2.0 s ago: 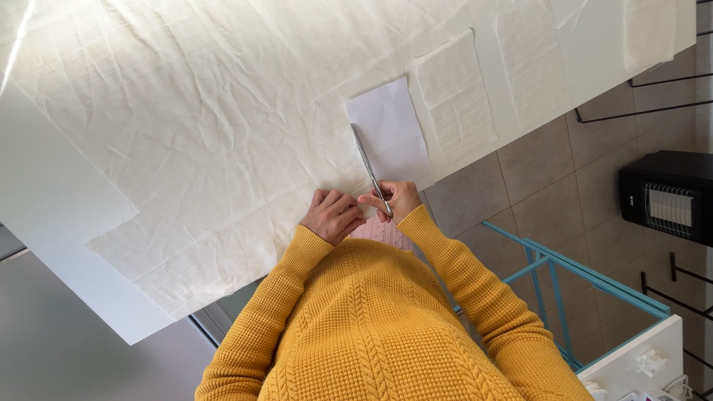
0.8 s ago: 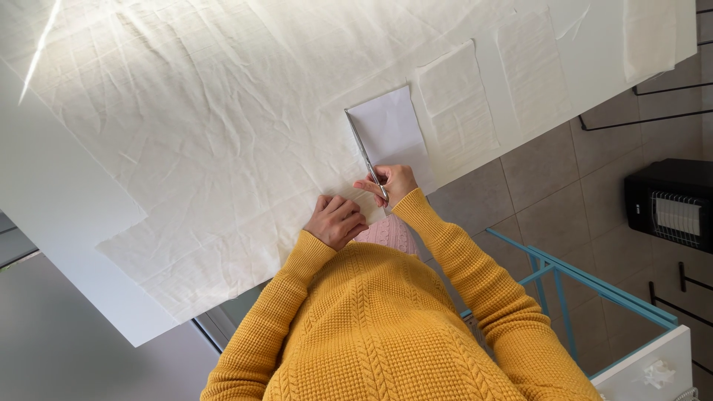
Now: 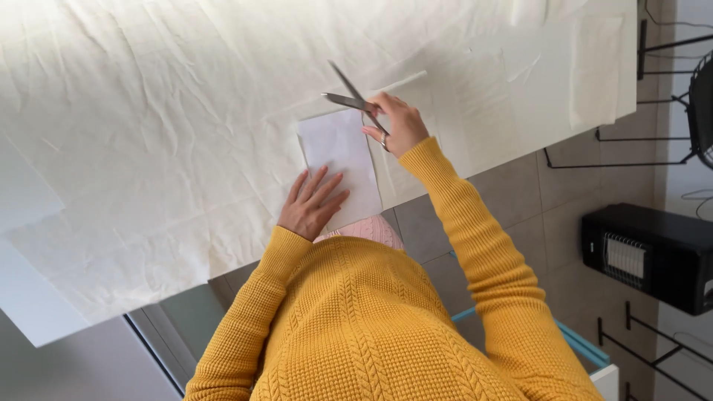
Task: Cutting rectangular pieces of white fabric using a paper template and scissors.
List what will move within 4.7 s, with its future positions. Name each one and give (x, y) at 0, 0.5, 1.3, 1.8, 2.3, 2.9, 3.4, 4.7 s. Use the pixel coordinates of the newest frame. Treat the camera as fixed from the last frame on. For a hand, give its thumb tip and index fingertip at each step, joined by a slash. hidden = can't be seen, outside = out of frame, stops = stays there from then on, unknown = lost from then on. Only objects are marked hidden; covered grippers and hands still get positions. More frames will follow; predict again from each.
metal scissors: (361, 105) (339, 93) (346, 85) (345, 79) (344, 75) (344, 83) (339, 80) (427, 117)
white paper template: (340, 167) (367, 153) (376, 154) (375, 153) (375, 148) (372, 160) stops
left hand: (336, 207)/(345, 190) (362, 225)/(375, 203) (363, 198)/(373, 183) (359, 204)/(370, 188) (366, 198)/(379, 176) (394, 168)/(388, 131) (394, 161)/(388, 129) (394, 159)/(382, 139)
right hand: (363, 126)/(372, 105) (360, 118)/(361, 93) (364, 107)/(366, 89) (362, 106)/(367, 89) (362, 105)/(364, 87) (363, 108)/(364, 92) (361, 98)/(363, 81) (455, 140)/(460, 119)

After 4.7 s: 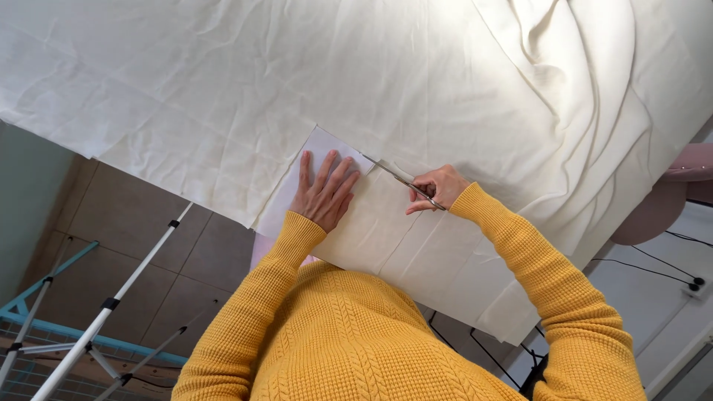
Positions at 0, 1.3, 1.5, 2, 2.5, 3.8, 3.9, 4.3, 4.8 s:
metal scissors: (403, 180) (387, 161) (384, 159) (377, 153) (385, 150) (436, 110) outside stops
white paper template: (312, 187) (312, 187) (312, 187) (312, 187) (317, 185) (309, 206) (308, 207) (159, 116) outside
cut white fabric rectangle: hidden hidden hidden hidden hidden hidden hidden (262, 177) (252, 158)
left hand: (351, 193)/(355, 170) (353, 190)/(355, 172) (353, 191)/(355, 174) (352, 193)/(353, 176) (349, 196)/(350, 178) (330, 168)/(328, 157) (331, 173)/(328, 167) (196, 60)/(196, 47) (256, 118)/(256, 106)
right hand: (408, 213)/(420, 201) (387, 193)/(404, 185) (382, 191)/(399, 182) (377, 185)/(394, 175) (379, 180)/(397, 172) (457, 163)/(472, 140) (437, 177)/(452, 159) (282, 225)/(282, 244) (262, 199)/(260, 202)

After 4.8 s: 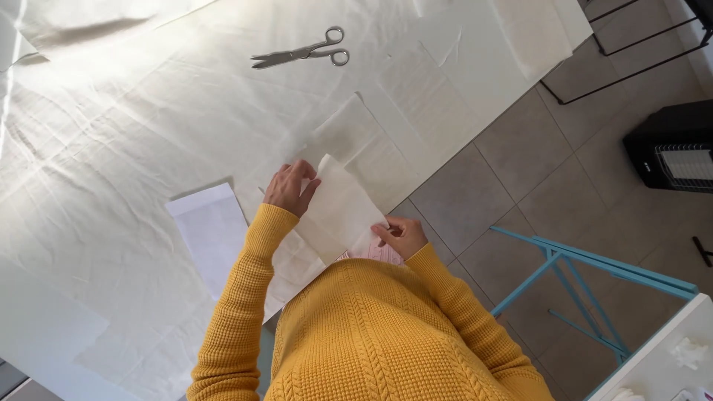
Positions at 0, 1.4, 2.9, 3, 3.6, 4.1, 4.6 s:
cut white fabric rectangle: (340, 209) (348, 133) (479, 50) (475, 53) (536, 25) (540, 31) (513, 36)
left hand: (316, 183)/(308, 177) (308, 122)/(324, 102) (412, 54)/(422, 23) (409, 56)/(414, 28) (454, 51)/(457, 41) (484, 29)/(490, 7) (426, 83)/(441, 64)
right hand: (373, 229)/(375, 230) (373, 179)/(380, 181) (432, 124)/(432, 125) (432, 127)/(433, 131) (448, 95)/(458, 84) (480, 110)/(481, 106) (439, 89)/(464, 49)

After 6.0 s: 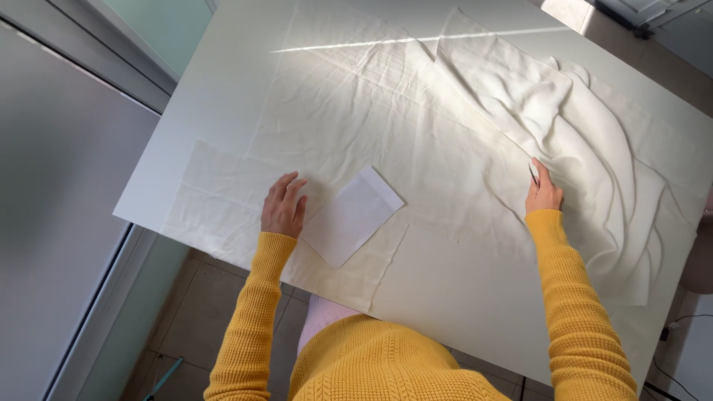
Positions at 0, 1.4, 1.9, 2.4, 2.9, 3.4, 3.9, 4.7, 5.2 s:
metal scissors: (535, 176) (421, 255) (383, 138) (376, 147) (372, 159) (371, 159) (369, 157) (417, 168) (446, 215)
white paper template: (352, 216) (352, 216) (346, 184) (353, 199) (347, 210) (348, 211) (349, 210) (345, 204) (345, 204)
large white fabric sheet: (429, 150) (401, 135) (375, 133) stops
left hand: (302, 197)/(303, 181) (370, 281)/(381, 252) (343, 282)/(342, 253) (324, 280)/(336, 261) (324, 280)/(339, 258) (328, 281)/(341, 257) (330, 282)/(341, 257) (331, 277)/(341, 254) (372, 209)/(376, 181)
right hand: (529, 180)/(531, 161) (417, 257)/(406, 271) (384, 163)/(394, 155) (384, 166)/(385, 161) (381, 178)/(385, 174) (381, 179)/(384, 174) (378, 177)/(382, 172) (428, 158)/(416, 169) (440, 224)/(433, 242)

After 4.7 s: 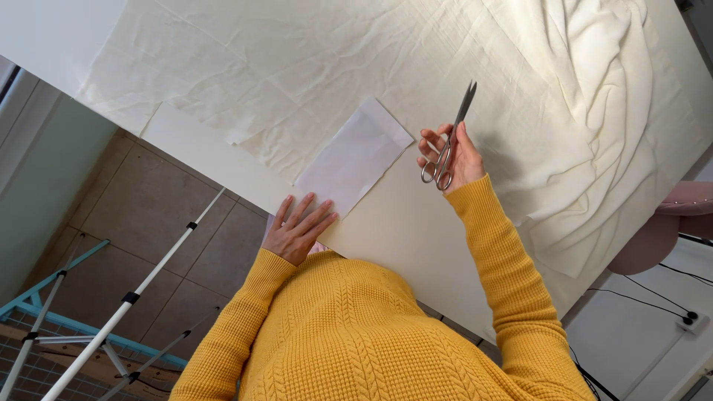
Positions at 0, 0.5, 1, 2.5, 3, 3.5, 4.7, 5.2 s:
metal scissors: (452, 136) (464, 196) (439, 180) (425, 158) (419, 154) (412, 147) (375, 259) (328, 250)
left hand: (318, 232)/(334, 211) (379, 167)/(392, 136) (379, 166)/(390, 136) (384, 169)/(390, 135) (382, 171)/(387, 140) (382, 173)/(385, 145) (366, 160)/(380, 134) (344, 182)/(365, 153)
right hand: (463, 122)/(445, 133) (452, 200)/(438, 216) (459, 210)/(441, 184) (424, 188)/(437, 184) (418, 185)/(432, 181) (411, 179)/(428, 175) (360, 280)/(366, 286) (308, 263)/(309, 270)

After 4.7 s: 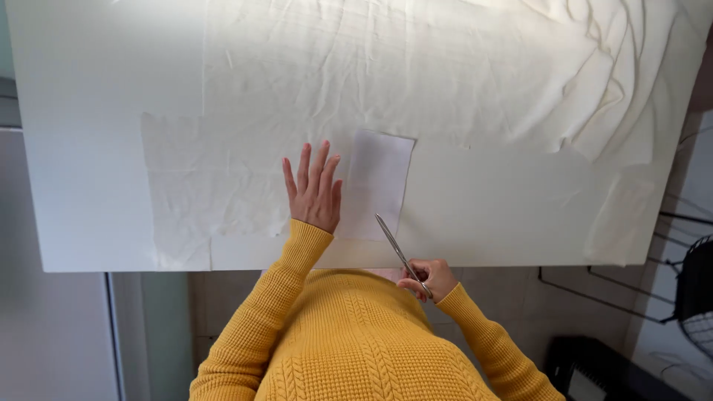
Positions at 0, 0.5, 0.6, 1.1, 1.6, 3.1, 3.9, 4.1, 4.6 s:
metal scissors: (403, 258) (361, 267) (359, 261) (359, 246) (358, 233) (361, 197) (365, 181) (367, 174) (365, 163)
left hand: (338, 184)/(336, 158) (337, 209)/(341, 174) (338, 210)/(340, 174) (338, 209)/(340, 172) (336, 209)/(339, 173) (334, 208)/(336, 173) stops
right hand: (397, 285)/(407, 286) (347, 289)/(353, 292) (342, 279)/(348, 282) (341, 267)/(349, 271) (338, 252)/(348, 261) (343, 214)/(351, 222) (346, 196)/(354, 206) (348, 187)/(355, 198) (347, 178)/(355, 188)

